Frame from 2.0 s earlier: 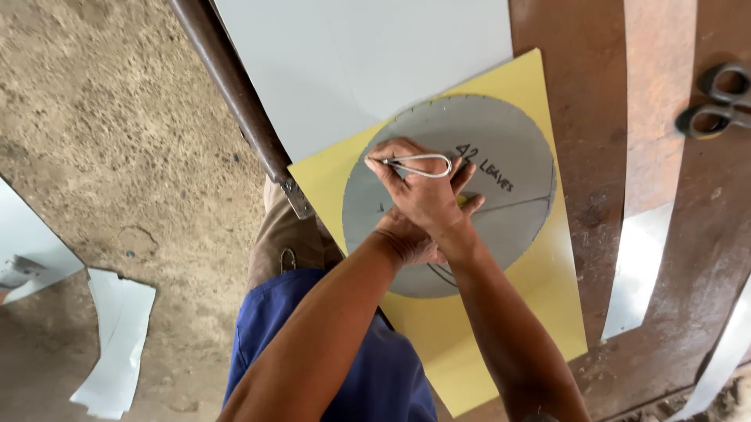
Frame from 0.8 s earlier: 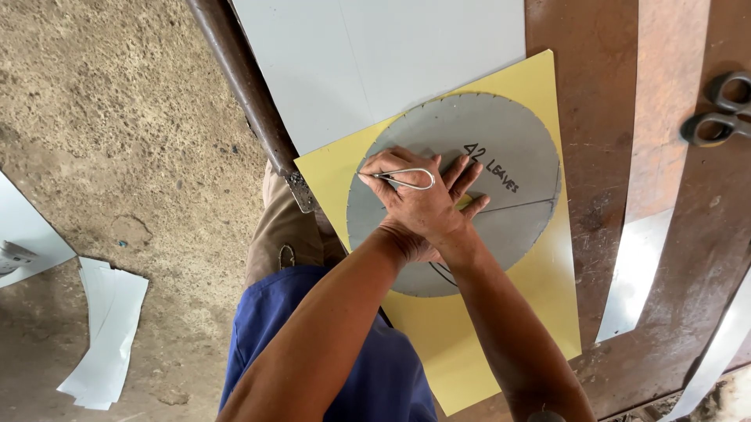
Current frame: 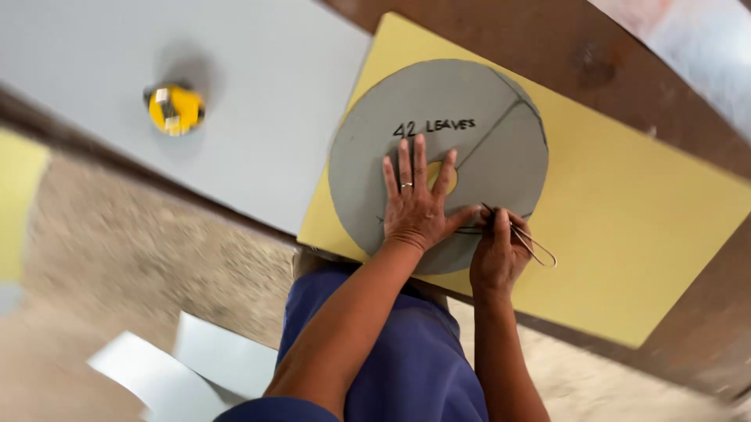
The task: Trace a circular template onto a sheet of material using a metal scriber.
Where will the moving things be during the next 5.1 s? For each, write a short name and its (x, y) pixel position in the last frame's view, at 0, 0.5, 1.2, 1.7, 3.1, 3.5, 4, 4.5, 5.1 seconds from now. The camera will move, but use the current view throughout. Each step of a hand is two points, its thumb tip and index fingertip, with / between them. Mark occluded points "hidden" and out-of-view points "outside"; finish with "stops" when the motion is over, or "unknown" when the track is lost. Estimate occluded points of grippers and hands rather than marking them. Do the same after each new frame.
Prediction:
metal scriber with loop handle: (521, 234) (516, 239) (338, 286) (330, 293) (347, 280) (340, 278) (353, 288) (345, 297) (365, 295)
left hand: (479, 213)/(457, 150) (390, 226)/(448, 163) (364, 224)/(441, 158) (360, 218)/(448, 164) (362, 225)/(445, 153) (362, 224)/(443, 152) (364, 225)/(444, 153) (369, 224)/(452, 150) (364, 227)/(446, 151)
right hand: (505, 212)/(502, 210) (504, 208)/(502, 207) (342, 256)/(350, 257) (328, 264)/(337, 262) (351, 256)/(357, 260) (351, 252)/(356, 257) (360, 266)/(363, 272) (362, 268)/(364, 275) (374, 270)/(376, 278)

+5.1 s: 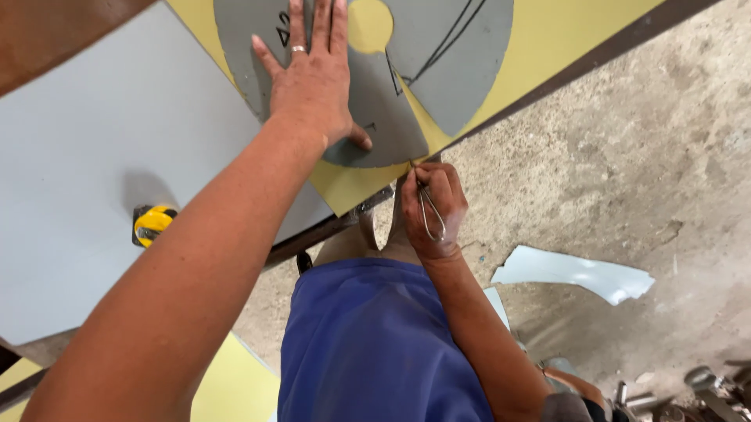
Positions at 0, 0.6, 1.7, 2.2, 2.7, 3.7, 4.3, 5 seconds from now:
gray circular template marked 42 LEAVES: (368, 41) (368, 41) (368, 41) (368, 41) (368, 41) (368, 41) (368, 41) outside
metal scriber with loop handle: (428, 203) (459, 199) (481, 177) (498, 183) (588, 79) (533, 118) (625, 51) outside
left hand: (364, 155)/(335, 4) (365, 151)/outside (367, 154)/(435, 61) (365, 154)/(458, 120) (377, 129)/(463, 108) (366, 146)/(462, 112) (303, 106)/(218, 74) (325, 155)/(297, 156)
right hand: (413, 176)/(420, 181) (439, 165)/(446, 163) (459, 153)/(464, 153) (472, 157)/(478, 158) (546, 72)/(547, 74) (503, 125)/(508, 123) (617, 54)/(576, 64) outside

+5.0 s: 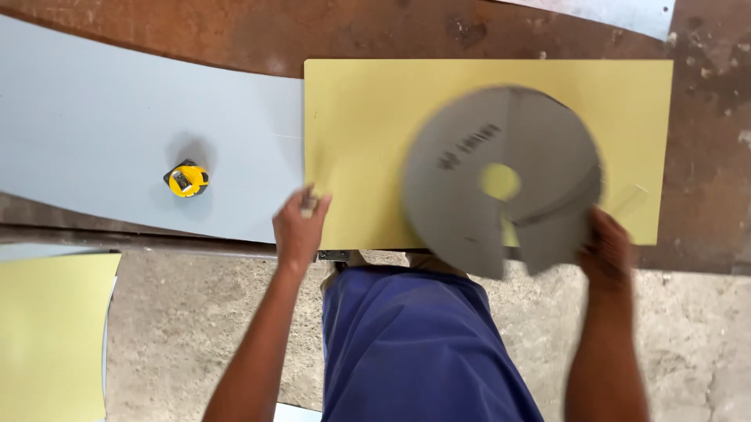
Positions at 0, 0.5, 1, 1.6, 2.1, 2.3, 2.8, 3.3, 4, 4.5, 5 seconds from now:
gray circular template marked 42 LEAVES: (502, 182) (625, 217) (629, 252) (627, 269) (617, 275) (620, 275) (619, 205) (536, 160) stops
metal scriber with loop handle: (616, 211) (711, 272) (702, 331) (702, 356) hidden hidden hidden (608, 200) (626, 190) stops
yellow rectangular sheet: (485, 155) (485, 155) (488, 149) (472, 156) (458, 155) (455, 156) (453, 149) stops
left hand: (332, 200)/(314, 191) (320, 250)/(313, 251) (303, 216)/(301, 227) (306, 215)/(308, 219) (282, 199)/(284, 200) (278, 199)/(279, 201) (330, 215)/(314, 207) (494, 220)/(474, 186) (491, 232)/(473, 191) (492, 233)/(478, 193) (494, 232)/(480, 192)
right hand: (596, 209)/(584, 207) (700, 262)/(687, 266) (695, 318)/(683, 318) (689, 344)/(675, 343) (681, 354)/(662, 349) (690, 357)/(672, 346) (709, 271)/(689, 253) (599, 209)/(610, 222) (607, 200)/(625, 209) stops

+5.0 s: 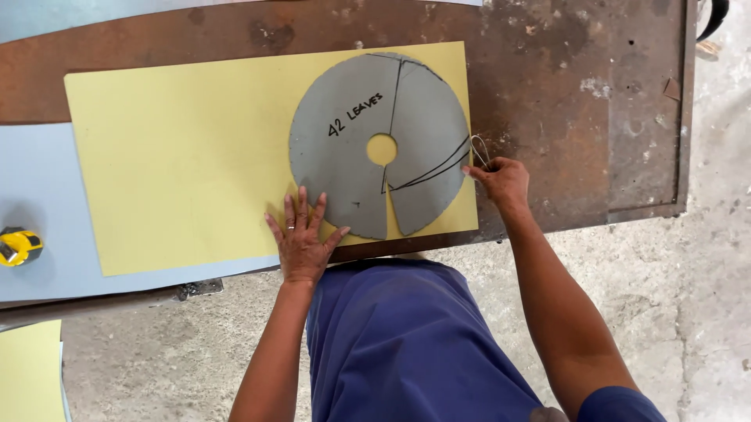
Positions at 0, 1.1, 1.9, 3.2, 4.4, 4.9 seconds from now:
metal scriber with loop handle: (481, 156) (485, 154) (482, 154) (506, 138) (387, 161) (400, 143)
left hand: (348, 231)/(324, 193) (349, 230)/(325, 197) (348, 231)/(323, 198) (371, 196)/(363, 114) (356, 196)/(362, 113) (355, 197)/(362, 114)
right hand: (467, 170)/(484, 175) (467, 169)/(485, 174) (465, 170)/(483, 177) (483, 137)/(465, 149) (375, 158)/(375, 152) (384, 153)/(384, 150)

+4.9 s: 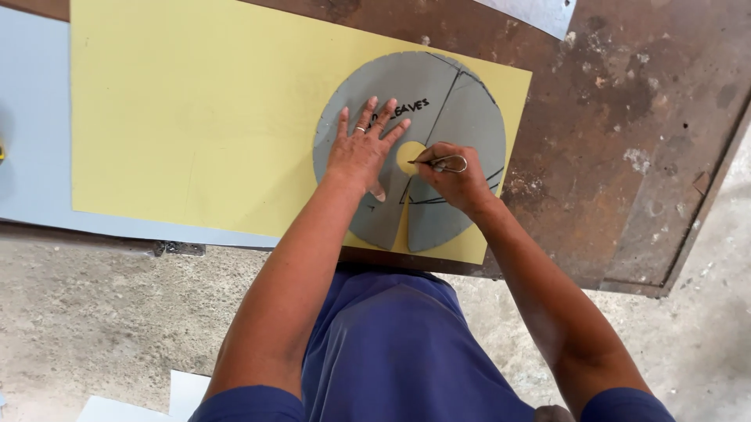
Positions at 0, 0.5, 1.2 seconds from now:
metal scriber with loop handle: (439, 163) (447, 141) (436, 149)
right hand: (418, 168)/(419, 165) (422, 138)/(426, 135) (415, 148)/(416, 143)

